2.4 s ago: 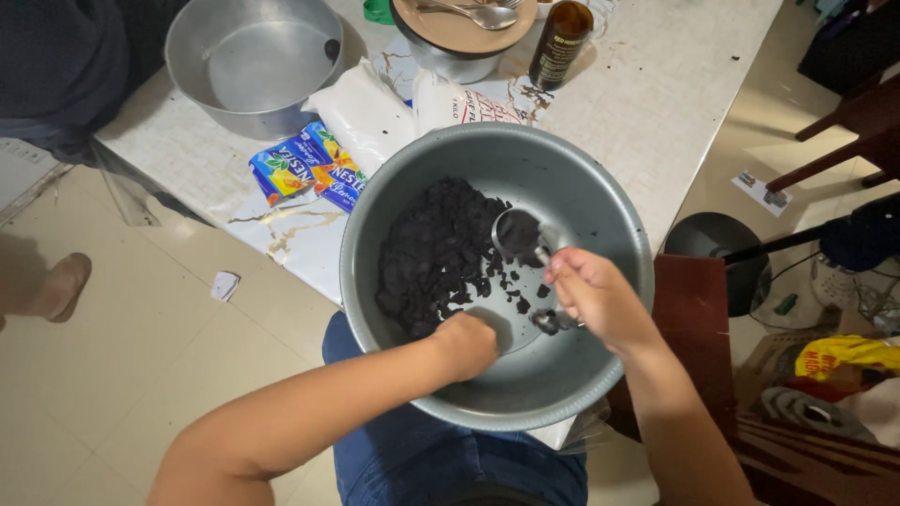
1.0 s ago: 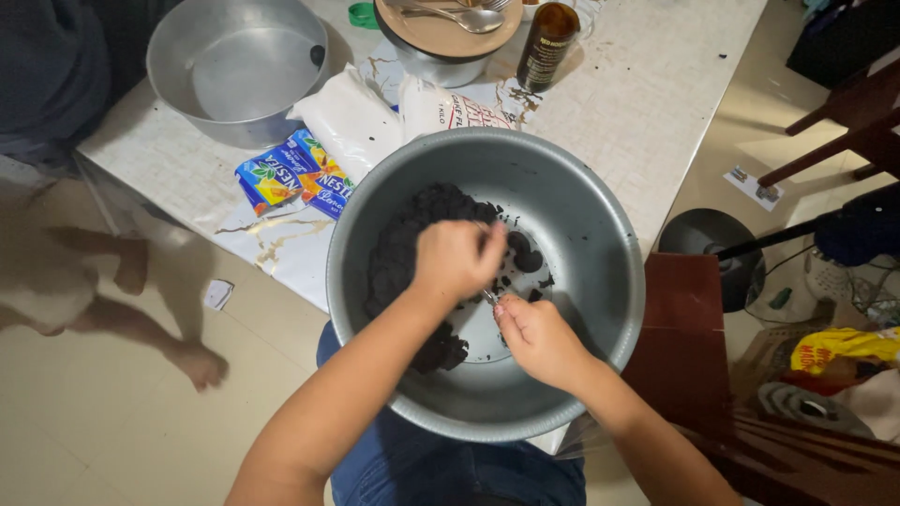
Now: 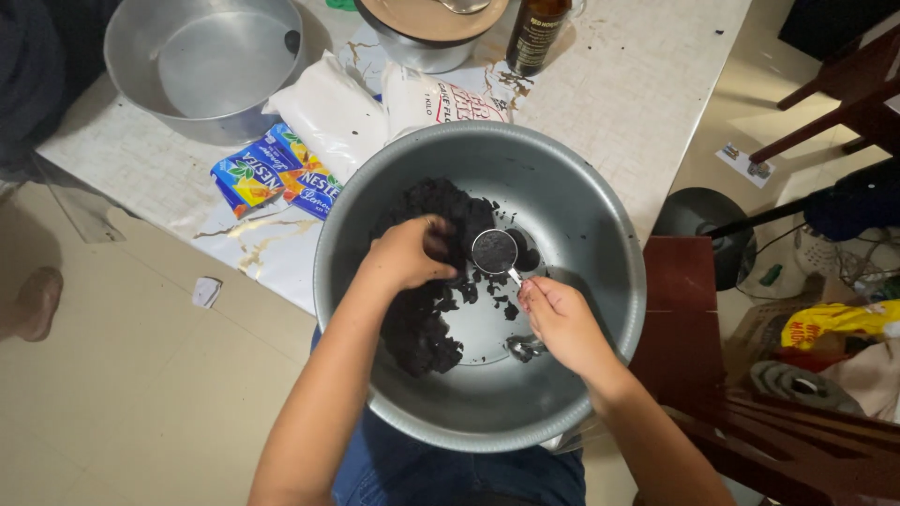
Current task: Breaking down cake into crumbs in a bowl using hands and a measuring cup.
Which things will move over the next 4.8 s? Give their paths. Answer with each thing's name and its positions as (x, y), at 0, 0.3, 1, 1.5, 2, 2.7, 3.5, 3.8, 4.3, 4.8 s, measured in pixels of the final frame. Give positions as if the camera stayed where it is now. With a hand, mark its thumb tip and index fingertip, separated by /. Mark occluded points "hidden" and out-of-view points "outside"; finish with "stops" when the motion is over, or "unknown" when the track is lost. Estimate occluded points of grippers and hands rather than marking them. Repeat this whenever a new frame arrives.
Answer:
metal measuring spoon set: (501, 259) (502, 285) (491, 301) (485, 291) (499, 258) (492, 248) (480, 262) (474, 303) (489, 308) (490, 303)
left hand: (449, 273)/(447, 232) (497, 219)/(507, 218) (506, 251)/(486, 252) (483, 213)/(473, 228) (414, 170)/(456, 195) (447, 255)/(442, 225) (456, 231)/(463, 204) (491, 225)/(493, 230) (511, 258)/(508, 240) (523, 254)/(521, 180)
right hand: (525, 287)/(524, 311) (514, 293)/(514, 318) (495, 310)/(494, 323) (493, 314)/(498, 328) (528, 291)/(524, 314) (515, 296)/(503, 290) (499, 291)/(491, 310) (481, 317)/(489, 335) (490, 315)/(496, 330) (492, 319)/(496, 331)

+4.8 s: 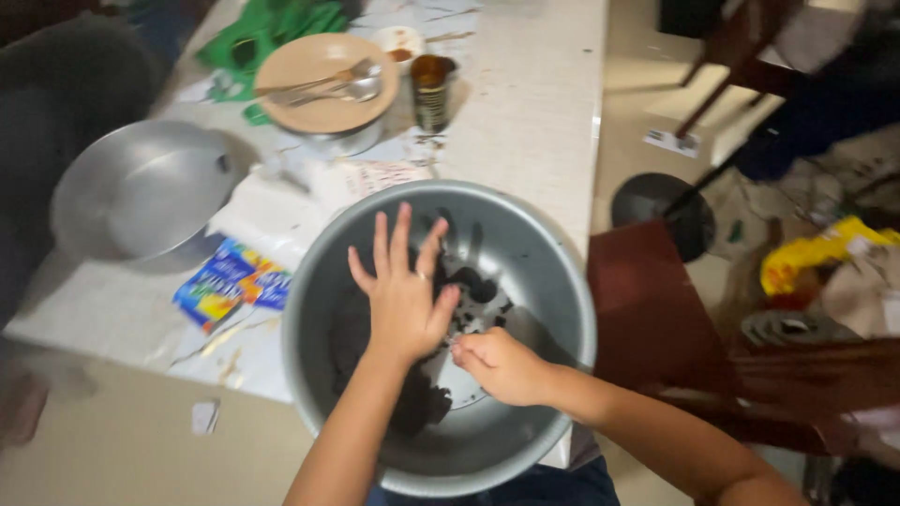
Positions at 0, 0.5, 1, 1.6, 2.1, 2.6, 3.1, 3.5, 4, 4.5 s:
metal measuring spoon set: (451, 340) (452, 336) (460, 346) (418, 319) (455, 331) (446, 338) (423, 314) (428, 307) (446, 288) (454, 283)
left hand: (462, 288)/(440, 223) (447, 271)/(417, 212) (449, 282)/(431, 229) (336, 231)/(347, 212) (432, 262)/(433, 294) (417, 257)/(420, 293) (371, 243)/(377, 269) (369, 232)/(371, 264) (392, 268)/(387, 278) (393, 304)/(387, 301)
right hand: (456, 354)/(464, 365) (464, 350)/(472, 363) (458, 343)/(469, 360) (451, 355)/(457, 375) (462, 345)/(467, 355) (449, 357)/(466, 366) (453, 351)/(466, 361) (460, 344)/(469, 363) (478, 323)/(483, 343) (484, 317)/(488, 339)

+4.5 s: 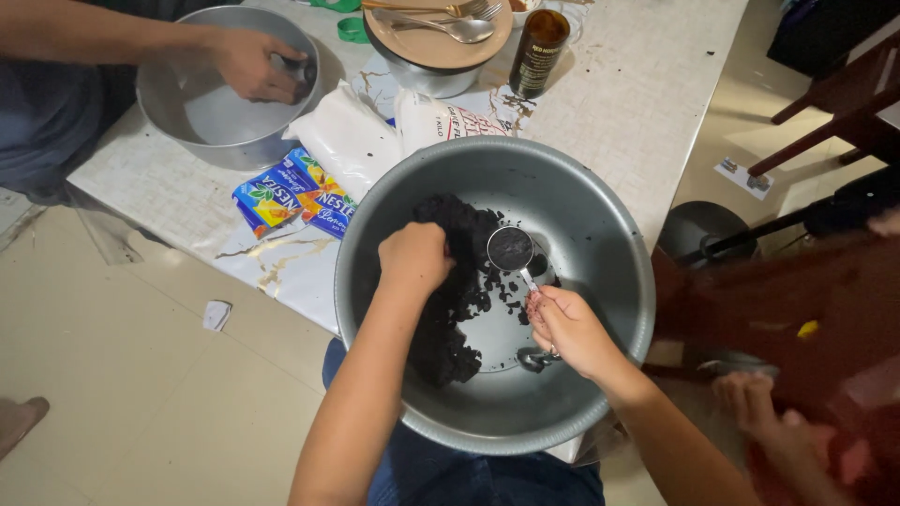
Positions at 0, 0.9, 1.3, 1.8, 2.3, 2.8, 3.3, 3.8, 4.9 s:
metal measuring spoon set: (515, 256) (503, 302) (494, 305) (487, 272) (531, 243) (526, 247) (521, 259) (470, 337) (486, 308)
left hand: (447, 262)/(441, 258) (524, 231)/(518, 224) (495, 215)/(491, 207) (429, 166)/(442, 171) (540, 263)/(550, 270) (538, 256)/(540, 275) (508, 243)/(491, 232) (475, 255)/(494, 240) (451, 247)/(454, 233)
right hand: (537, 296)/(537, 318) (500, 321)/(502, 331) (496, 329)/(510, 343) (518, 310)/(520, 331) (550, 290)/(543, 309) (543, 294)/(546, 317) (539, 299)/(543, 322) (508, 358)/(514, 371) (508, 325)/(511, 323)

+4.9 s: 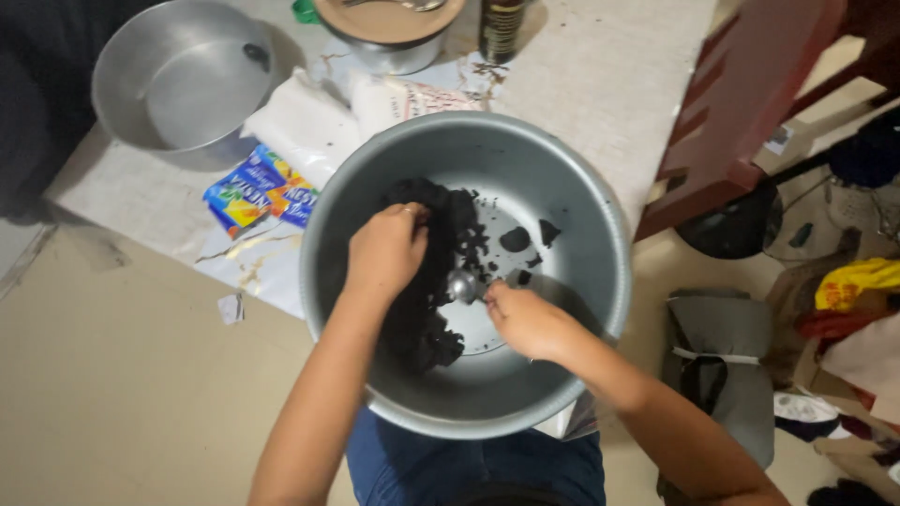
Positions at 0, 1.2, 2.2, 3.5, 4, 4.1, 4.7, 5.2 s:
metal measuring spoon set: (467, 288) (442, 281) (478, 333) (459, 292) (457, 291) (464, 296) (439, 281) (436, 263)
left hand: (422, 230)/(425, 214) (404, 194)/(404, 191) (478, 248)/(465, 208) (444, 201)/(451, 185) (475, 235)/(460, 178) (489, 252)/(477, 192) (442, 215)/(440, 179) (404, 191)/(413, 169)
right hand: (489, 305)/(495, 302) (484, 290)/(473, 296) (472, 295)/(466, 301) (467, 305)/(472, 307) (464, 303)/(464, 304) (467, 304)/(464, 306) (462, 305)/(467, 308) (468, 293)/(471, 299)

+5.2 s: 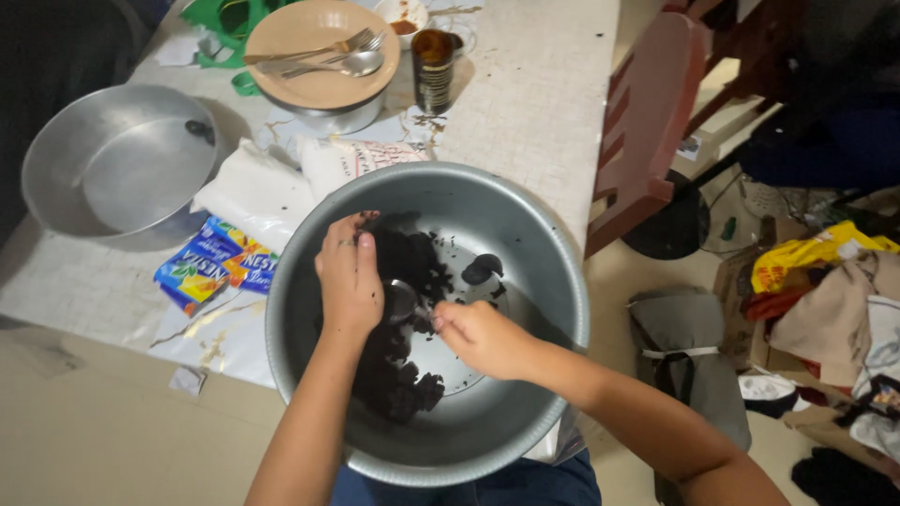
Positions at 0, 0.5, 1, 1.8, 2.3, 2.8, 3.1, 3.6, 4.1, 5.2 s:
metal measuring spoon set: (404, 302) (408, 296) (438, 339) (439, 330) (418, 286) (402, 294) (393, 299) (441, 321) (410, 295) (437, 261)
left hand: (363, 237)/(368, 214) (359, 227)/(384, 223) (453, 291)/(441, 248) (454, 293)/(448, 228) (337, 223)/(328, 193) (477, 300)/(462, 233) (444, 307)/(432, 230) (446, 269)/(417, 205) (364, 226)/(343, 196) (384, 219)/(409, 206)
right hand: (439, 326)/(443, 332) (441, 319)/(446, 336) (442, 338)/(440, 343) (449, 341)/(447, 347) (459, 311)/(461, 326) (444, 333)/(436, 331) (452, 326)/(451, 334) (446, 320)/(449, 332) (443, 323)/(453, 334) (471, 291)/(474, 311)

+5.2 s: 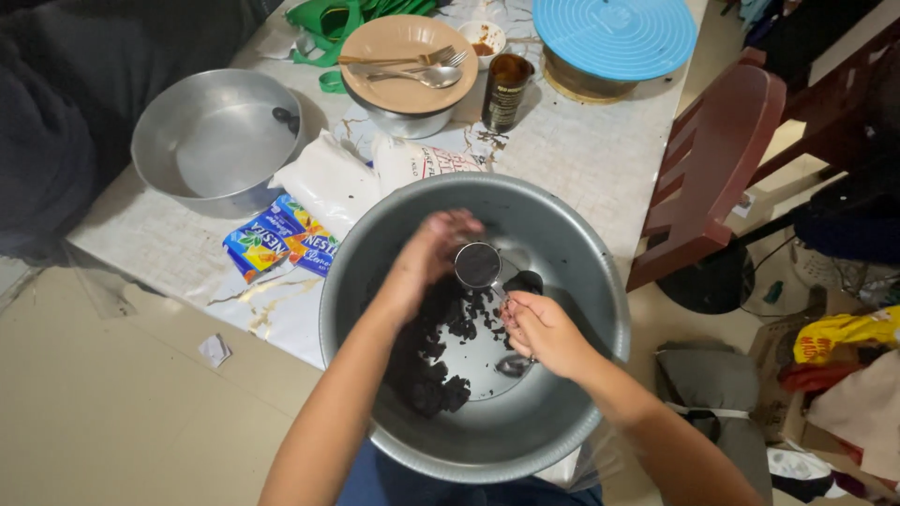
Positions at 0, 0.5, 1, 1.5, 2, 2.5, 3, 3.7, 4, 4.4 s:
metal measuring spoon set: (482, 270) (495, 255) (481, 295) (472, 278) (481, 265) (493, 260) (507, 248) (534, 235) (530, 238) (522, 241)
left hand: (443, 222)/(466, 214) (507, 270)/(514, 282) (493, 310)/(481, 282) (486, 288)/(462, 255) (492, 279)/(467, 244) (502, 284)/(472, 254) (512, 290)/(497, 256) (474, 270)/(487, 264) (413, 282)/(403, 283) (422, 282)/(431, 274)
right hand: (510, 304)/(510, 324) (520, 296)/(514, 312) (490, 311)/(493, 328) (500, 306)/(501, 325) (508, 299)/(506, 317) (512, 296)/(505, 312) (516, 288)/(507, 301) (536, 277)/(527, 293) (536, 278)/(528, 295) (530, 281)/(524, 299)

